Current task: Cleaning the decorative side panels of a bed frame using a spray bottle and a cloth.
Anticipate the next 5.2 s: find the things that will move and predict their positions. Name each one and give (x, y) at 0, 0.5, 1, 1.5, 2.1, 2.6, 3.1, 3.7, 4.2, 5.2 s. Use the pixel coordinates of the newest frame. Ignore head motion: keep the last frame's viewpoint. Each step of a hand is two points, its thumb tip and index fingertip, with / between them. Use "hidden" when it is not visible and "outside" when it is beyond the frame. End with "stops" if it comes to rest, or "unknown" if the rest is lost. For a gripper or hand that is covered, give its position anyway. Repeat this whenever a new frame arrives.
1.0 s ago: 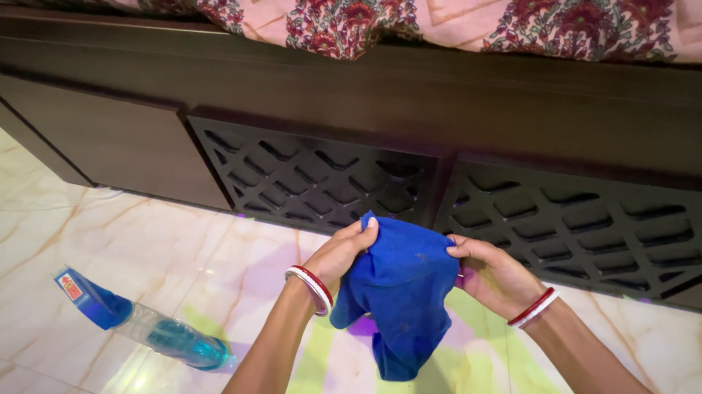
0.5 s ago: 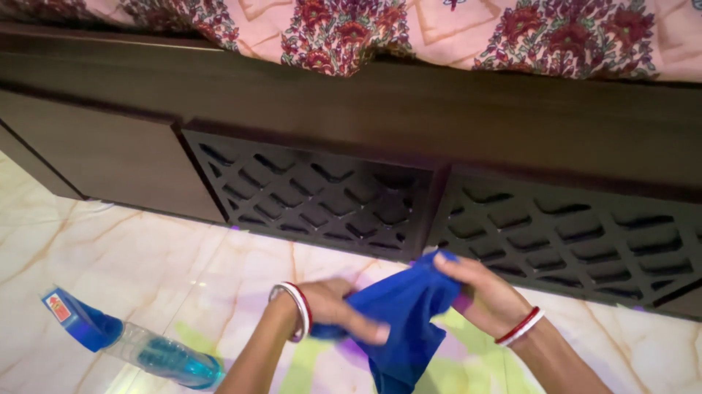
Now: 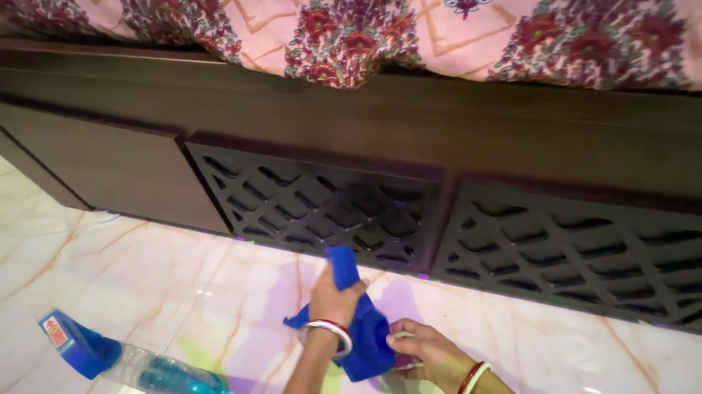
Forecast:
blue cloth: (362, 334) (361, 331) (362, 332) (345, 325) (357, 319) (398, 312) (401, 313) (390, 330) (380, 308) (359, 315)
left hand: (363, 280)/(345, 258) (366, 280)/(361, 256) (372, 275)/(362, 265) (394, 305)/(390, 283) (374, 294)/(371, 281) (410, 291)/(411, 293) (396, 281)/(406, 283) (389, 298)/(376, 290) (370, 278)/(368, 264) (339, 278)/(338, 270)
right hand: (391, 338)/(389, 337) (397, 343)/(390, 343) (403, 336)/(396, 337) (419, 326)/(413, 329) (406, 328)/(399, 329) (418, 324)/(411, 326) (427, 315)/(417, 318) (417, 302)/(410, 304) (433, 293)/(428, 297) (394, 293)/(390, 255)

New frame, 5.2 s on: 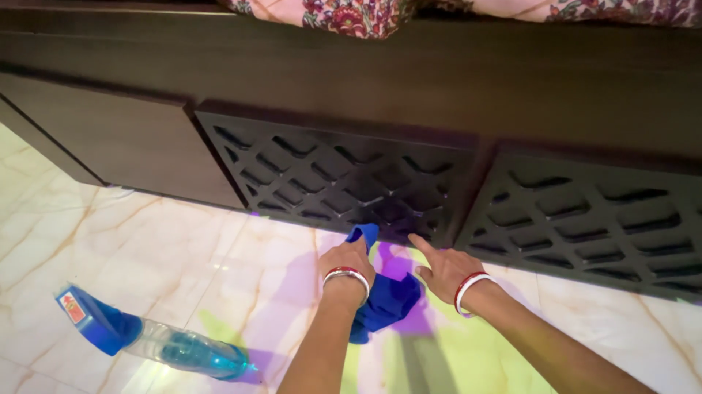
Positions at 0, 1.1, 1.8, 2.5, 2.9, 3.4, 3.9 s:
left hand: (361, 256)/(359, 248) (350, 253)/(343, 243) (368, 245)/(355, 241) (355, 271)/(368, 276) (344, 241)/(370, 249) (359, 244)/(355, 236) (366, 245)/(345, 227)
right hand: (419, 271)/(414, 232) (420, 270)/(416, 230) (424, 272)/(416, 228) (412, 267)/(401, 263) (398, 244)/(389, 252) (398, 265)/(393, 270) (417, 258)/(413, 262)

